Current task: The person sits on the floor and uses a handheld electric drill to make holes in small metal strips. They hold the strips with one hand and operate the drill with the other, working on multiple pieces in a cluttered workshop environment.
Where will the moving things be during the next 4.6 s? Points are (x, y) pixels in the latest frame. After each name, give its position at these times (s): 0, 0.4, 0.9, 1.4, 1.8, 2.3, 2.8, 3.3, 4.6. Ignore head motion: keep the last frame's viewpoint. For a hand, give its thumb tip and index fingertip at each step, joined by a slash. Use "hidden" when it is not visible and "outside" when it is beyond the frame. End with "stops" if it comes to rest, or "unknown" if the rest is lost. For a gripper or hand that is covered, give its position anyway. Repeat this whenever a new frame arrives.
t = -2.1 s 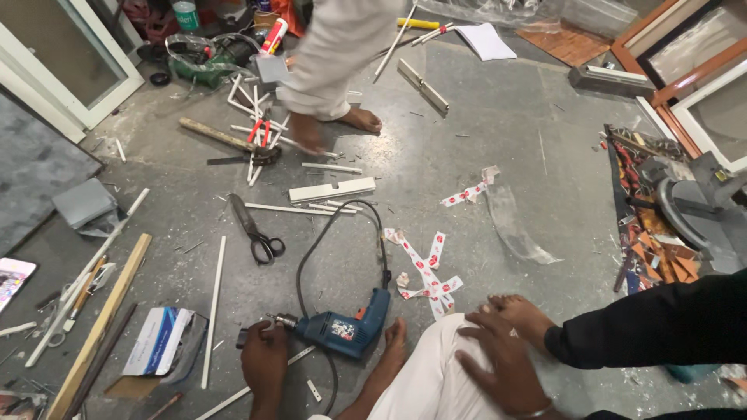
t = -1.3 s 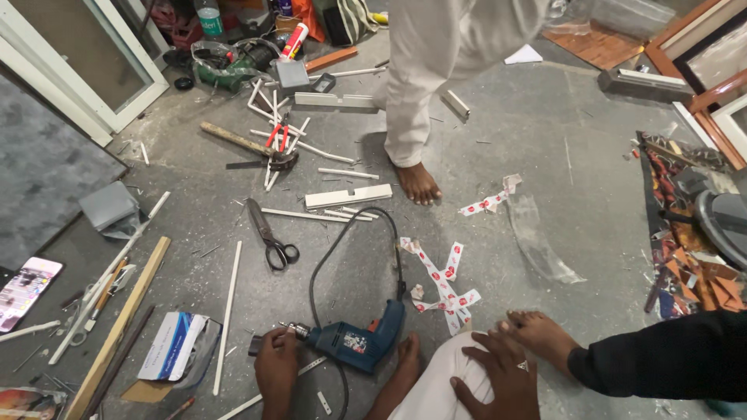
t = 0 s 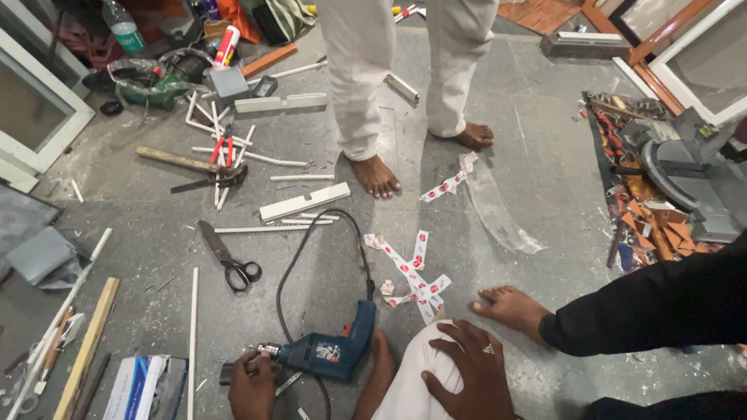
left hand: (265, 354)/(255, 355) (263, 351)/(251, 352) (259, 352)/(251, 354) (258, 351)/(250, 353) (259, 360)/(253, 361) (256, 358)/(247, 360) (249, 355)/(242, 358) (250, 347)/(244, 350) (270, 348)/(266, 349)
right hand: (426, 378)/(435, 345) (424, 377)/(433, 346) (424, 379)/(433, 347) (425, 379)/(434, 349) (427, 379)/(435, 349) (428, 377)/(434, 348) (426, 376)/(432, 347) (428, 379)/(434, 351) (359, 368)/(349, 329)

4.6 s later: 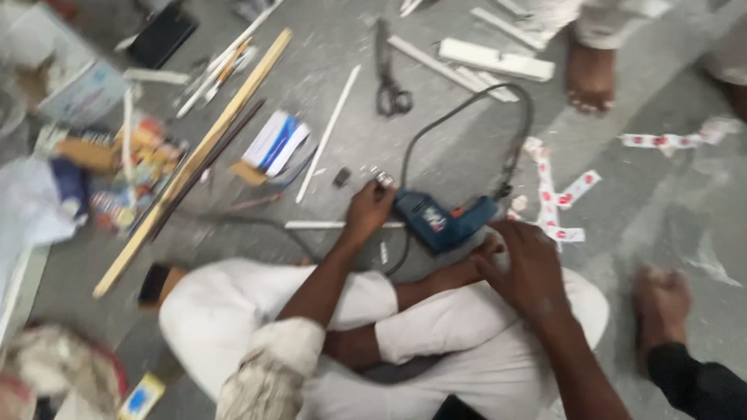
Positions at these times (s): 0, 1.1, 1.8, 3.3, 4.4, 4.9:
blue electric drill: (441, 222) (452, 218) (453, 229) (458, 253) (431, 205) (428, 204)
thin white metal strip: (338, 225) (338, 225) (338, 225) (351, 229) (374, 225) (374, 222)
small black block: (341, 177) (324, 187) stops
left hand: (394, 186)/(388, 185) (369, 199)/(369, 186) (383, 191)/(383, 182) (399, 203)/(413, 201) (410, 227)/(414, 214) (408, 225)/(413, 213)
right hand: (477, 261)/(491, 223) (441, 252)/(456, 203) (470, 249)/(459, 204) (479, 288)/(482, 236) (445, 220)/(470, 200) (446, 215)/(454, 195)

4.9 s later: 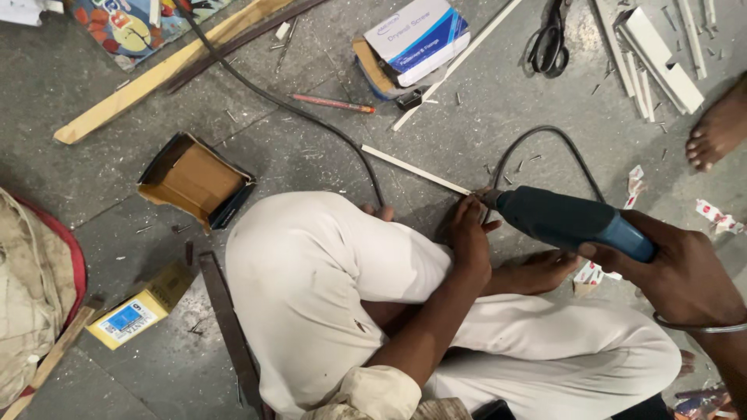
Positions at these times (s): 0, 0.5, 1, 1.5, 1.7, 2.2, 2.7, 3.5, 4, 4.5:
blue electric drill: (566, 220) (565, 220) (550, 221) (544, 218) (543, 219) (542, 225) (541, 229) (540, 226) (539, 221) (552, 220)
thin white metal strip: (423, 173) (420, 174) (415, 175) (434, 159) (433, 157) (433, 165) (426, 173) (431, 171) (425, 168) (425, 164)
long thin white strip: (460, 61) (460, 61) (460, 61) (479, 56) (565, 47) stops
small black block: (409, 100) (409, 100) (409, 100) (431, 97) (480, 85) stops
left hand: (475, 204)/(483, 191) (475, 204)/(482, 192) (433, 191)/(428, 170) (435, 185)/(427, 167) (445, 181)/(445, 165) (444, 166)/(446, 166) (444, 163)/(445, 164) (447, 162)/(448, 165) (448, 164)/(449, 167) (458, 196)/(468, 191)
right hand: (592, 252)/(600, 226) (580, 250)/(607, 231) (557, 261)/(596, 209) (551, 257)/(580, 203) (552, 259)/(577, 201) (547, 263)/(569, 208) (549, 257)/(572, 211) (543, 259)/(575, 212) (544, 255)/(575, 214) (554, 251)/(586, 216)

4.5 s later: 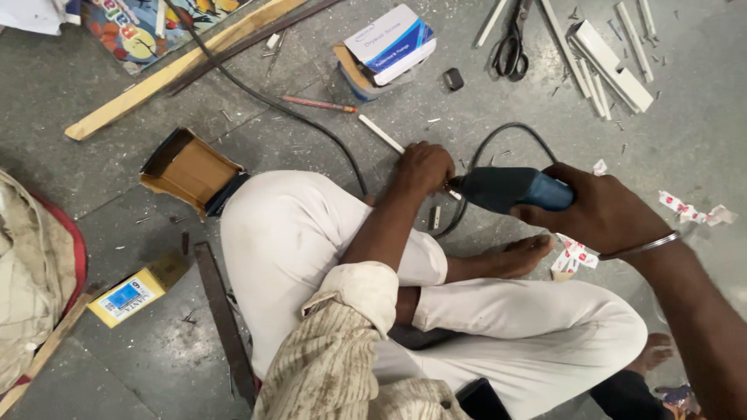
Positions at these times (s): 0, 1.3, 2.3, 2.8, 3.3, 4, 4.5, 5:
blue electric drill: (515, 189) (522, 187) (528, 182) (521, 186) (512, 192) (499, 201) (497, 198) (510, 195)
right hand: (517, 214)/(546, 185) (525, 209)/(554, 203) (537, 202)/(558, 191) (528, 205)/(553, 187) (511, 214)/(541, 190) (500, 232)/(518, 192) (505, 232)/(517, 189) (509, 224)/(531, 196)

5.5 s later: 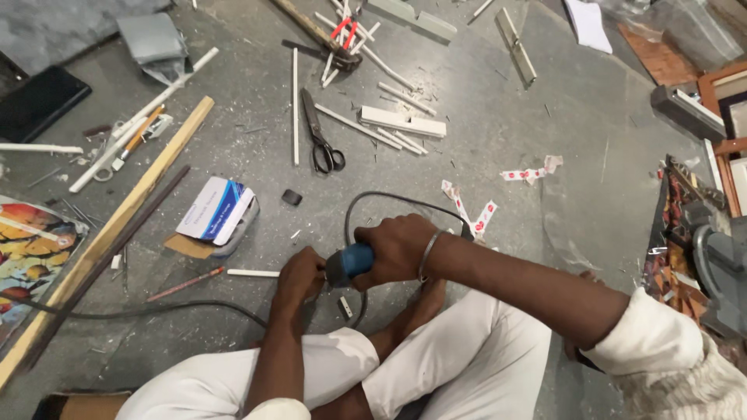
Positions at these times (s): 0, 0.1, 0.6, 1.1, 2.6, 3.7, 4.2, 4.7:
blue electric drill: (349, 264) (349, 261) (353, 259) (356, 244) (349, 264) (341, 261) (345, 255) (344, 251)
right hand: (358, 288)/(370, 251) (361, 287)/(371, 251) (360, 279)/(369, 241) (363, 259)/(379, 240) (361, 286)/(362, 247) (352, 283)/(359, 246) (352, 273)/(366, 241) (354, 267)/(365, 239)

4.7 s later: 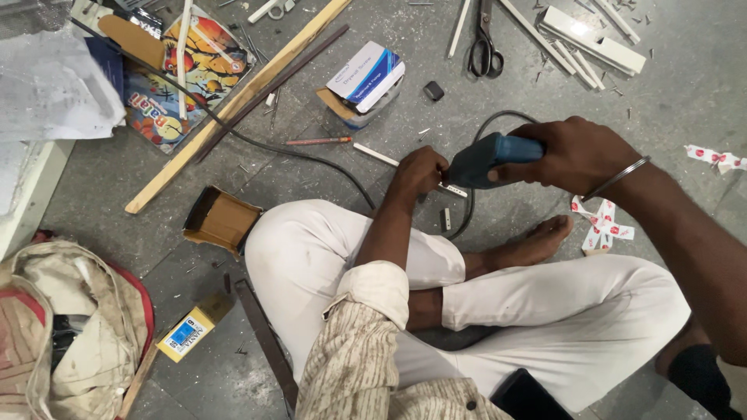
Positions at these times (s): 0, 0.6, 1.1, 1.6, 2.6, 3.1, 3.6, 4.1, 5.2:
right hand: (498, 178)/(516, 157) (501, 176)/(521, 155) (502, 175)/(523, 154) (497, 187)/(516, 149) (490, 198)/(514, 162) (484, 196)/(514, 166) (487, 190)/(518, 165) (490, 184)/(521, 166) (503, 174)/(526, 161)

